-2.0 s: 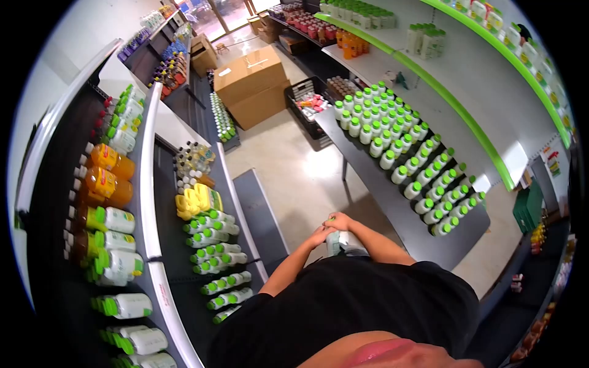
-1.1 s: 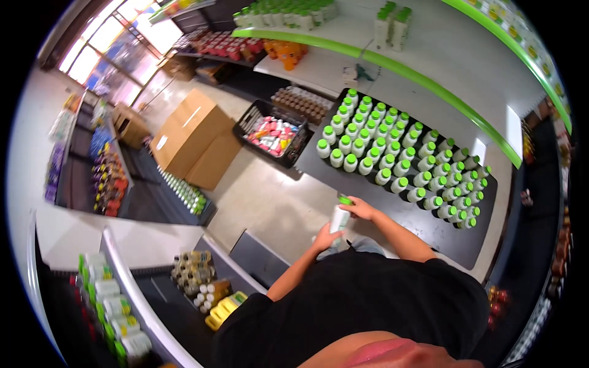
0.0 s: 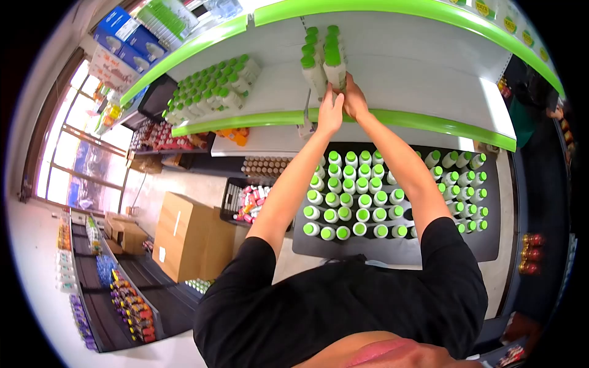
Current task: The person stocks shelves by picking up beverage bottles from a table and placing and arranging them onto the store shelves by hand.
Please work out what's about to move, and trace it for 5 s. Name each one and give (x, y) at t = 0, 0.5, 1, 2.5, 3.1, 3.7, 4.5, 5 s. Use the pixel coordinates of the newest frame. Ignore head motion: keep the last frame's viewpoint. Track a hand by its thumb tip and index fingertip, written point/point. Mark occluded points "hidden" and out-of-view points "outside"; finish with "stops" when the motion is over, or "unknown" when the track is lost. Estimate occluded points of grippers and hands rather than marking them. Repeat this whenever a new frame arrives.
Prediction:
left hand: (341, 95)/(329, 84) (317, 122)/(319, 115) (261, 239)/(262, 243) (348, 283)/(348, 281) (423, 296)/(421, 296) (440, 314)/(437, 315) (473, 293)/(470, 292) (521, 290)/(519, 289)
right hand: (336, 92)/(342, 75) (330, 91)/(341, 73) (394, 251)/(401, 248) (353, 340)/(352, 341) (380, 358)/(380, 356) (394, 350)/(392, 350) (459, 338)/(458, 339) (487, 345)/(487, 344)

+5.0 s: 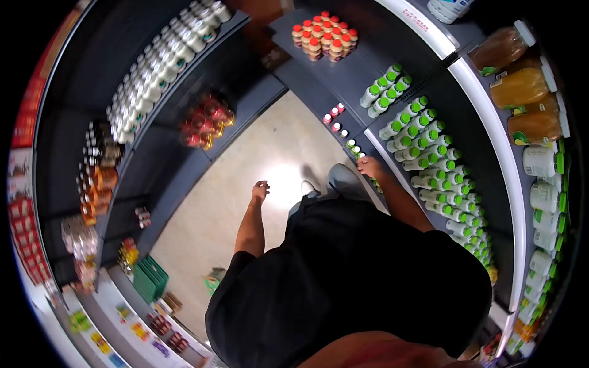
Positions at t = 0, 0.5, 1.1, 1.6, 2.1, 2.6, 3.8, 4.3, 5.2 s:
white bottle with green cap: (369, 97) (369, 97) (363, 93) (360, 92) (352, 118) (338, 182) (356, 259) (375, 287) outside
left hand: (266, 181)/(267, 180) (319, 138)/(323, 136) (355, 96)/(365, 84) (358, 94)/(369, 93) (344, 118)/(358, 122) (337, 191)/(340, 194) (353, 268)/(353, 266) (372, 295)/(371, 292) (363, 367)/(359, 366)
right hand: (358, 166)/(356, 165) (359, 102)/(360, 96) (365, 90)/(365, 88) (360, 90)/(365, 87) (355, 108)/(363, 117) (357, 188)/(355, 195) (364, 279)/(356, 277) (383, 302)/(376, 299) outside

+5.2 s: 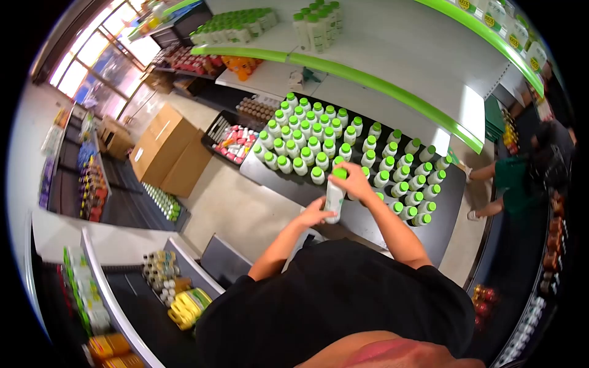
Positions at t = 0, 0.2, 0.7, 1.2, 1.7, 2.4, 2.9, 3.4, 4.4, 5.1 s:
white bottle with green cap: (335, 195) (324, 129) (347, 41) (353, 28) (349, 23) (347, 20) (347, 20) (347, 20) hidden hidden
left hand: (337, 215)/(335, 202) (322, 152)/(321, 138) (337, 57)/(337, 43) (349, 43)/(343, 32) (351, 36)/(344, 28) (304, 143)/(317, 140) (340, 210)/(343, 215) (385, 251)/(391, 257) (389, 367)/(386, 367) outside
right hand: (331, 179)/(336, 172) (321, 110)/(330, 103) (330, 52)/(343, 48) (346, 35)/(356, 32) (344, 28)/(355, 23) (383, 115)/(382, 114) (354, 182)/(358, 178) (368, 289)/(367, 282) (386, 362)/(386, 362) outside

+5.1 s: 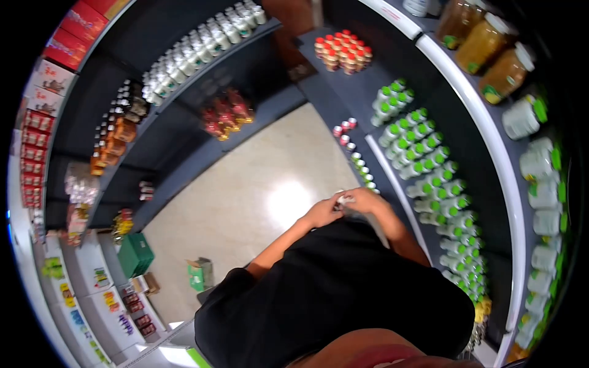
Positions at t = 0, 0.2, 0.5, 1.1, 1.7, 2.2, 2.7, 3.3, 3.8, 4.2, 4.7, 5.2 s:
white bottle with green cap: (380, 99) (380, 99) (380, 99) (380, 99) (380, 101) (353, 100) (351, 98) (335, 157) (331, 222) (318, 242) (348, 305) (347, 364)
left hand: (342, 213)/(345, 193) (329, 173)/(330, 154) (332, 141)/(335, 141) (370, 93)/(372, 90) (385, 104)/(386, 97) (356, 101)/(361, 93) (357, 97)/(358, 92) (327, 148)/(333, 155) (328, 215)/(329, 225) (325, 239)/(326, 245) (358, 300)/(356, 304) (357, 361)/(351, 365)
right hand: (345, 206)/(345, 198) (331, 166)/(329, 158) (333, 145)/(331, 139) (379, 126)/(384, 124) (316, 186)/(320, 196) (370, 120)/(387, 120) (356, 89)/(359, 92) (333, 151)/(338, 160) (331, 228)/(326, 224) (311, 253)/(314, 244) (343, 323)/(339, 312) (358, 366)/(353, 364)

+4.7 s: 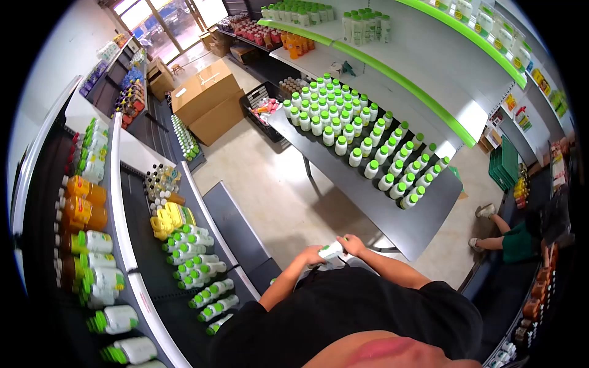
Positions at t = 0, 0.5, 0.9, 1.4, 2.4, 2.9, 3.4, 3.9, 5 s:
white bottle with green cap: (332, 249) (311, 173) (310, 130) (342, 83) (379, 28) (377, 29) (377, 29) (377, 29) hidden
left hand: (326, 263)/(325, 253) (307, 191)/(309, 179) (306, 145)/(306, 134) (332, 93)/(335, 81) (368, 41)/(372, 34) (369, 45)/(371, 41) (371, 48)/(372, 46) (312, 164)/(315, 168) (316, 277)/(313, 278)
right hand: (337, 238)/(342, 245) (304, 184)/(308, 179) (305, 139)/(311, 137) (332, 88)/(341, 91) (372, 34)/(382, 33) (372, 43)/(376, 40) (308, 197)/(308, 200) (332, 199)/(332, 201) (277, 263)/(279, 260)

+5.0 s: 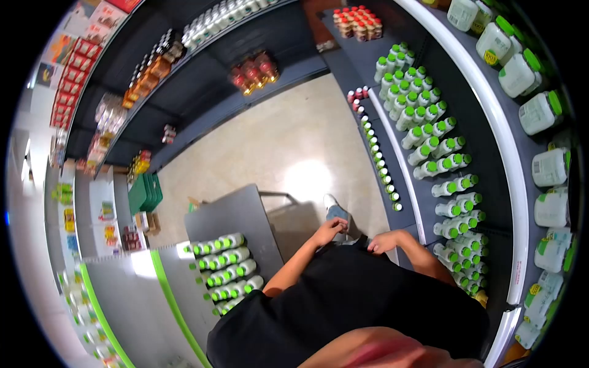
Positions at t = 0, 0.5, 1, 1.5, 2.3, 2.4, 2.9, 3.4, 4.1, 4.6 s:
white bottle with green cap: (381, 70) (381, 70) (381, 70) (380, 67) (371, 71) (371, 66) (361, 73) (345, 118) (308, 175) (303, 216)
left hand: (343, 224)/(347, 223) (341, 131)/(345, 131) (371, 77)/(372, 74) (381, 67)/(383, 63) (368, 70)/(376, 66) (367, 71)/(376, 68) (354, 72)/(364, 73) (340, 107)/(343, 113) (308, 167)/(319, 175) (310, 217)/(315, 222)
right hand: (373, 256)/(372, 255) (372, 158)/(370, 162) (372, 74)/(375, 65) (380, 75)/(386, 76) (361, 60)/(372, 63) (358, 57)/(373, 57) (356, 62)/(363, 64) (341, 115)/(343, 122) (296, 180)/(299, 175) (292, 224)/(295, 216)

